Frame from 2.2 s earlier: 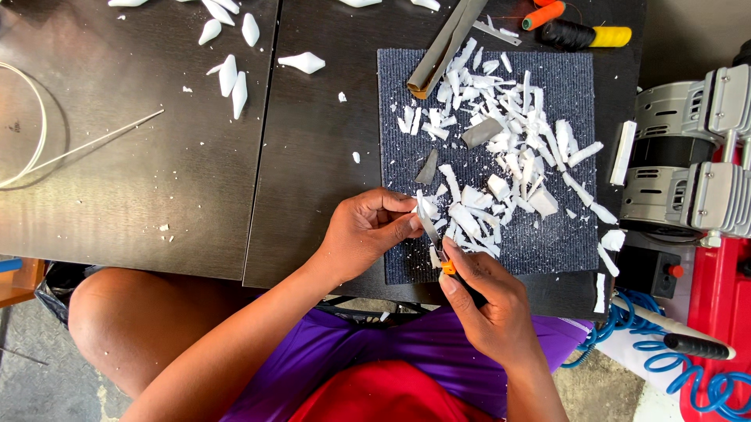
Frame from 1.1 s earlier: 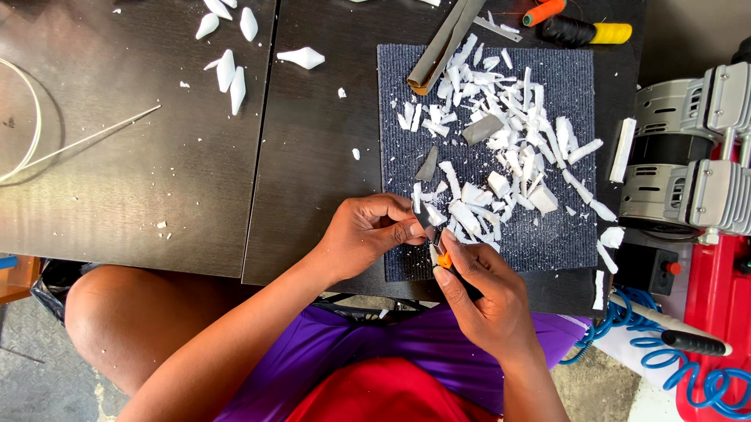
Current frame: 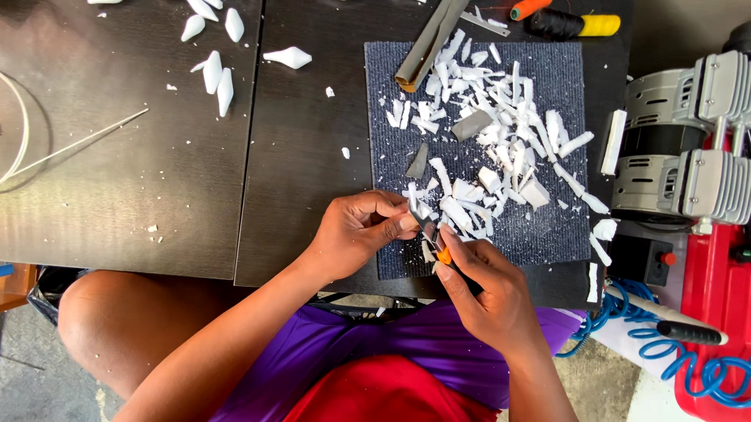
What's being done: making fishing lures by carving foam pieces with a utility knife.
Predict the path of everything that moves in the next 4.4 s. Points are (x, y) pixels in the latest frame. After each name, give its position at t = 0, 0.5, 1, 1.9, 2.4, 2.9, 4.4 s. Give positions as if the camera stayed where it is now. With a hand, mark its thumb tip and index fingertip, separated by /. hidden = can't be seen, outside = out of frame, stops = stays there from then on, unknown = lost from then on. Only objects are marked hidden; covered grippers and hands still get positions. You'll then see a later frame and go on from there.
orange and black utility knife: (445, 256) (465, 253) (442, 255) (435, 256) (435, 253) (439, 252) (441, 265)
left hand: (406, 225)/(408, 223) (402, 216)/(408, 195) (402, 219)/(403, 201) (394, 214)/(394, 208) (401, 220)/(400, 214) stops
right hand: (444, 272)/(445, 232) (468, 268)/(464, 221) (442, 271)/(441, 225) (435, 269)/(438, 231) (433, 262)/(431, 223) (438, 262)/(436, 223) (442, 279)/(441, 236)

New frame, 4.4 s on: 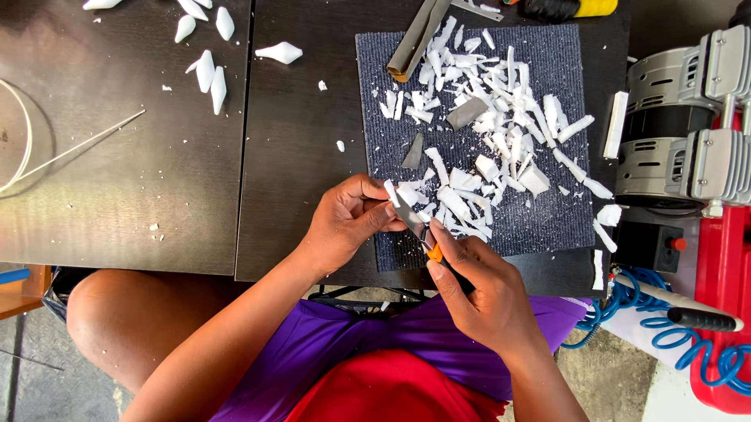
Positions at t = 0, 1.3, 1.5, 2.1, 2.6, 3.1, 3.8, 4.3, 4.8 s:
orange and black utility knife: (435, 253) (436, 248) (434, 242) (465, 224) (444, 240) (445, 243) (437, 250) stops
left hand: (393, 210)/(391, 204) (393, 212)/(390, 209) (394, 214)/(390, 212) (404, 221)/(402, 199) (408, 221)/(399, 192) (399, 207)/(399, 185) (394, 203)/(389, 188) (399, 212)/(389, 209) (392, 211)/(385, 209)
right hand: (437, 267)/(435, 224) (434, 259)/(431, 218) (433, 254)/(429, 212) (469, 237)/(465, 187) (453, 252)/(443, 206) (451, 250)/(441, 200) (441, 259)/(431, 212) (441, 262)/(433, 214) (433, 261)/(431, 215)

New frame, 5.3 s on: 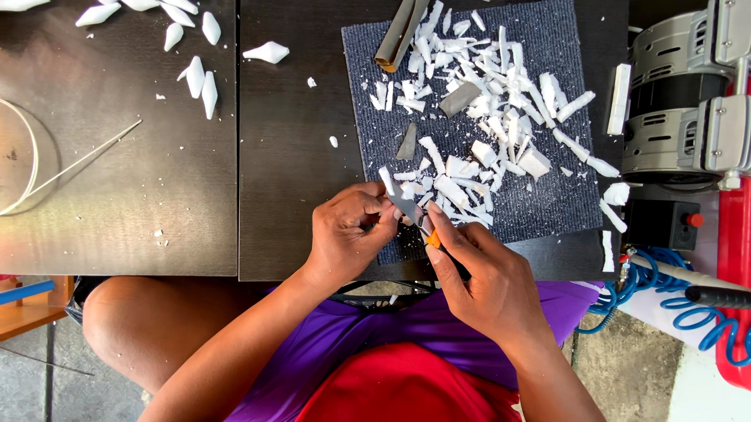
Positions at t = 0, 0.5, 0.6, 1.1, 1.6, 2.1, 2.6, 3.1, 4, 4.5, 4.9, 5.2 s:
orange and black utility knife: (433, 239) (437, 232) (440, 221) (446, 235) (438, 244) (433, 243) (432, 243) (428, 245) (437, 246) (442, 245) (462, 237) (438, 257)
small tapered white foam piece: (399, 206) (406, 207) (410, 202) (399, 195) (392, 194) (388, 197) (392, 202) (392, 201) (392, 197) (384, 194) (403, 211) (400, 205)
left hand: (396, 208)/(383, 218) (405, 213)/(387, 223) (404, 214)/(385, 224) (397, 210)/(394, 185) (396, 207)/(390, 179) (394, 207)/(390, 185) (397, 212)/(394, 196) (393, 213)/(384, 210) (389, 212)/(380, 209) (382, 207)/(376, 204) (399, 225)/(397, 203) (392, 221)/(386, 205)
right hand: (436, 252)/(430, 209) (442, 246)/(435, 201) (443, 234)/(440, 188) (455, 243)/(436, 203) (449, 256)/(433, 205) (438, 255)/(428, 208) (433, 255)/(426, 203) (427, 257)/(423, 210) (436, 258)/(429, 215) (442, 258)/(434, 212) (467, 248)/(454, 196) (442, 271)/(436, 223)

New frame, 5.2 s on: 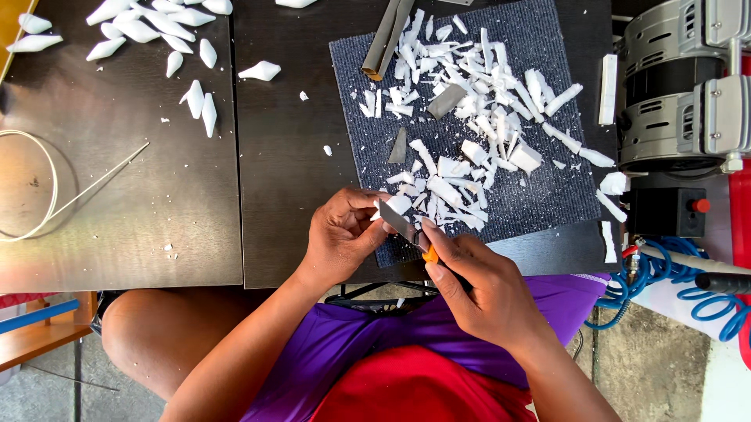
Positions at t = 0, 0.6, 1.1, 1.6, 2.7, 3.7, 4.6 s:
left hand: (386, 223)/(380, 208) (386, 222)/(380, 215) (388, 220)/(381, 220) (386, 217)/(377, 218) (375, 207)/(378, 194) (385, 217)/(379, 203) (386, 220)/(381, 208)
right hand: (435, 268)/(427, 222) (431, 265)/(423, 219) (427, 258)/(415, 216) stops

